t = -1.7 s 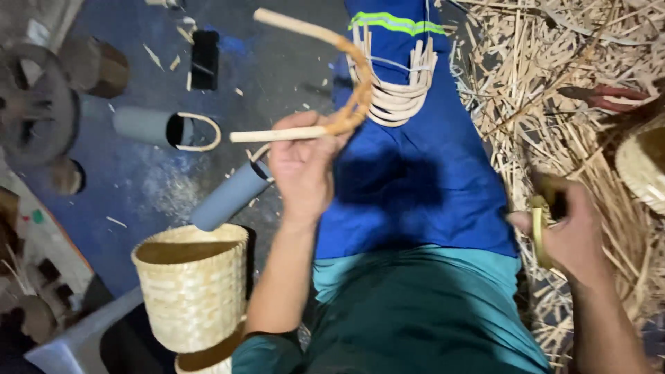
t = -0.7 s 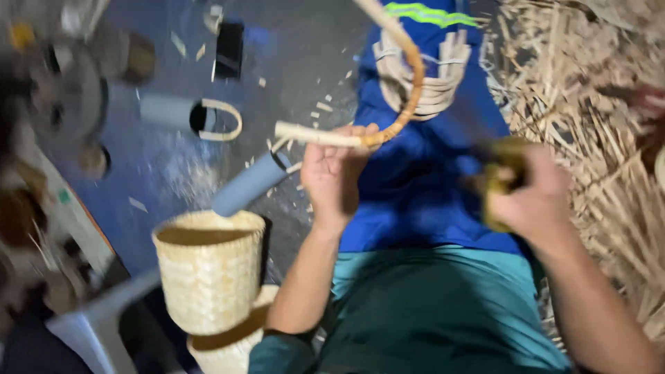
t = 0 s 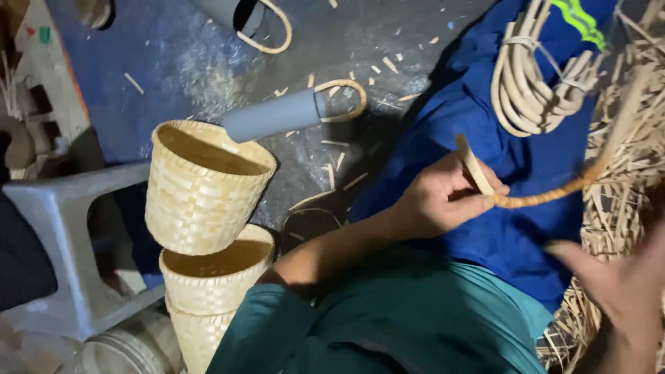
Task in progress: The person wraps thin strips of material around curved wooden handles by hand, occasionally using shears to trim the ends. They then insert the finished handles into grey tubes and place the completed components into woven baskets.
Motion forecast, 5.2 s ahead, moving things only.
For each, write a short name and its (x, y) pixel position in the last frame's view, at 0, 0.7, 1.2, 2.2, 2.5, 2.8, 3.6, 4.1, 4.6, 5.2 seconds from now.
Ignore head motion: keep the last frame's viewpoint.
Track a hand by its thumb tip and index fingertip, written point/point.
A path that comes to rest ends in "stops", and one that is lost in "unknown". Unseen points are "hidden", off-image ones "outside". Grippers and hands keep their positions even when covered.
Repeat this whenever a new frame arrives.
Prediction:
U-shaped handle with fully wrapped orange bend: (551, 194) (444, 219) (440, 250) (482, 176) (442, 145) (447, 140) (483, 152) (474, 156) (464, 154) (453, 150)
grey tube: (275, 115) (275, 115) (275, 115) (272, 119) (334, 116) (354, 123) (365, 129) (363, 127) (361, 131) (370, 133)
U-shaped wooden handle with pale wrapping: (362, 96) (362, 96) (362, 96) (356, 99) (376, 124) (383, 151) (420, 163) (414, 166) (412, 166) hidden
left hand: (488, 202)/(494, 190) (415, 168)/(440, 118) (439, 196)/(435, 112) (303, 137)/(293, 88) (328, 141)/(329, 87) (358, 153)/(355, 91) (379, 166)/(402, 98) (377, 167)/(403, 99) (374, 166)/(402, 101) (389, 175)/(408, 104)
right hand: (550, 243)/(647, 191) (496, 153)/(512, 123) (471, 179)/(472, 148) (446, 204)/(486, 134) (422, 179)/(446, 106) (424, 168)/(444, 94) (459, 184)/(475, 109) (459, 174)/(472, 116) (447, 175)/(467, 127) (412, 181)/(443, 113)

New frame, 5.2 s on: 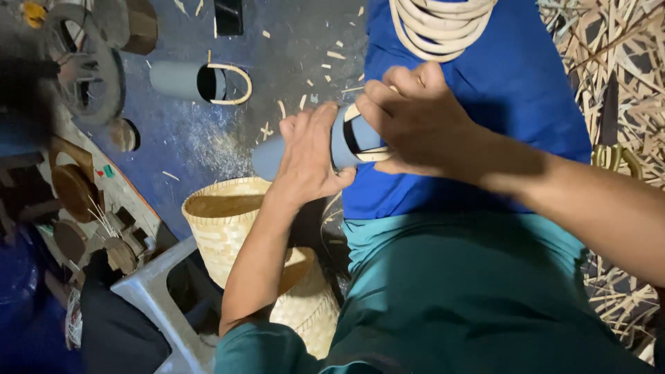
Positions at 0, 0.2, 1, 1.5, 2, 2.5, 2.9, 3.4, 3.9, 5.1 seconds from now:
U-shaped handle with fully wrapped orange bend: (379, 127) (390, 120) (403, 91) (385, 104) (323, 115) (326, 115) stops
grey tube: (314, 146) (317, 142) (309, 150) (332, 119) (268, 172) stops
tied bundle of curved wooden handles: (442, 27) (442, 27) (442, 27) (442, 27) (442, 27) (459, 15) outside outside outside (441, 8)
left hand: (359, 170)/(333, 105) (352, 168)/(329, 104) (354, 170)/(333, 105) (335, 147)/(318, 85) (303, 168)/(273, 128) (358, 94)/(340, 78) (434, 65)/(409, 37) (452, 50)/(445, 28) (450, 62)/(455, 29) (449, 56)/(448, 17)
right hand: (381, 166)/(358, 98) (409, 178)/(373, 83) (401, 147)/(356, 105) (413, 155)/(398, 61) (664, 20)/outside (512, 32)/outside (478, 31)/(474, 20) (474, 53)/(490, 26) (463, 69)/(473, 54) (435, 207)/(440, 176)

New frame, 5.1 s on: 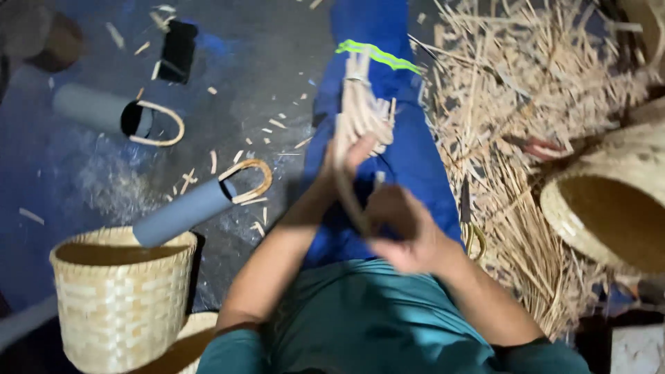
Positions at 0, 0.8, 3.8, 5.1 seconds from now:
tied bundle of curved wooden handles: (364, 109) (382, 114) (370, 130) (370, 130)
bare U-shaped wooden handle: (355, 208) (379, 202) (95, 27) (352, 118)
thin orange wrapping strip: hidden (540, 130) (464, 213) hidden
left hand: (372, 138)/(372, 114) (355, 176)/(356, 162) (199, 10)/(188, 2) (371, 82)/(377, 73)
right hand: (367, 240)/(372, 214) (388, 224)/(395, 210) (626, 189)/(625, 198) (576, 128)/(582, 130)

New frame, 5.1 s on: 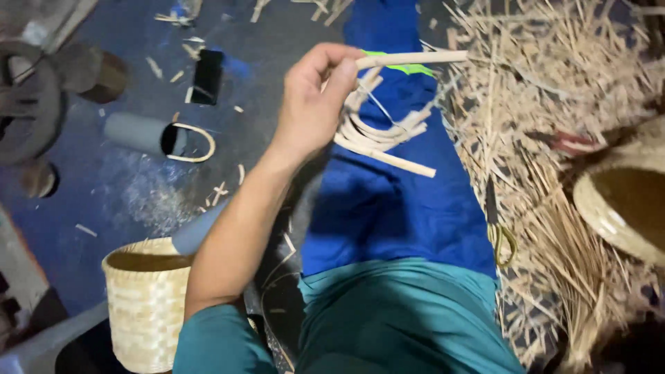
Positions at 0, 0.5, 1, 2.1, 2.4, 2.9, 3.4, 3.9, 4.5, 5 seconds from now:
bare U-shaped wooden handle: (343, 93) (388, 144) (390, 161) (397, 163) (394, 162) (391, 159) (389, 156) (388, 156) (402, 176) (421, 185)
thin orange wrapping strip: hidden (570, 203) (551, 178) (571, 206) (446, 168) (432, 176) (395, 179) (407, 201) (445, 168) (525, 139)
left hand: (356, 60)/(364, 53) (392, 144)/(399, 138) (388, 163)/(403, 152) (401, 166)/(404, 155) (399, 167)/(398, 155) (392, 164)/(390, 157) (395, 162)/(395, 156) (392, 161)/(391, 155) (397, 179)/(400, 174) (415, 184)/(423, 177)
right hand: (640, 117)/(649, 119) (456, 146)/(465, 139) (450, 153)/(439, 143) (444, 173)/(416, 160) (464, 179)/(451, 165) (431, 180)/(431, 175) (395, 194)/(392, 198) (418, 193)/(414, 180) (414, 155)/(421, 152) (413, 181)/(425, 197)

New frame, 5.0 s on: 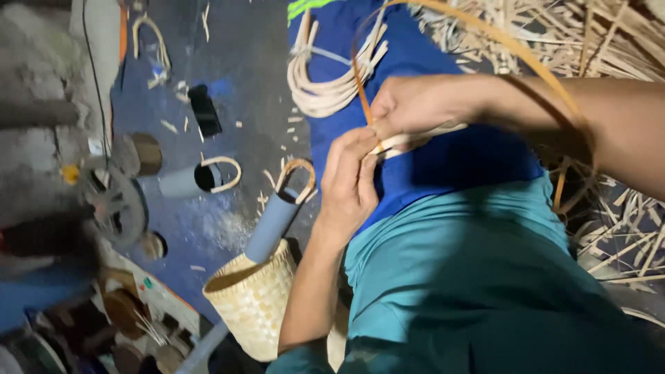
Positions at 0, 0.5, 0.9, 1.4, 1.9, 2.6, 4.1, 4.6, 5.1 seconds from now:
bare U-shaped wooden handle: (376, 149) (350, 142) (341, 139) (352, 164) (352, 172) (360, 148) (371, 159) (365, 142) (367, 165)
thin orange wrapping strip: (457, 16) (446, 99) (441, 102) (377, 196) (326, 117) (392, 202) (410, 76) (377, 138) (389, 138)
left hand: (372, 151)/(372, 140) (347, 143)/(350, 138) (340, 139)/(344, 133) (357, 163)/(358, 160) (359, 175)/(350, 156) (358, 150)/(361, 140) (373, 161)/(376, 147) (365, 149)/(370, 130) (372, 166)/(362, 159)
right hand: (374, 141)/(397, 147) (503, 109)/(531, 111) (369, 155)/(364, 149) (363, 128)/(360, 134) (359, 150)/(367, 164) (484, 104)/(470, 84) (430, 119)/(447, 143) (400, 171)/(396, 159) (369, 142)/(382, 137)

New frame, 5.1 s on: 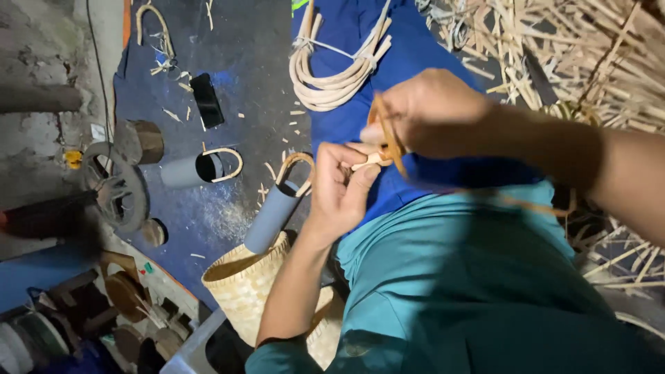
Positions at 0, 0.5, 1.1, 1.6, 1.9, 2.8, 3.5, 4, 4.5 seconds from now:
bare U-shaped wooden handle: (367, 161) (364, 145) (344, 134) (351, 148) (356, 152) (357, 142) (363, 153) (366, 162) (364, 155)
thin orange wrapping strip: (390, 135) (360, 131) (426, 157) (423, 67) (344, 122) (349, 102) (341, 114) (354, 110) (406, 82)
left hand: (372, 163)/(363, 155) (361, 148)/(363, 134) (344, 140)/(349, 124) (356, 151)/(365, 135) (371, 153)/(372, 147) (363, 146)/(358, 124) (372, 157)/(376, 143) (377, 165)/(368, 149) (370, 152)/(367, 138)
right hand: (370, 139)/(384, 134) (399, 116)/(405, 96) (564, 75)/(572, 53) (374, 151)/(365, 146) (378, 145)/(374, 135) (363, 129)/(360, 126) (371, 130)/(366, 125) (364, 130)/(389, 146) (445, 56)/(447, 49)

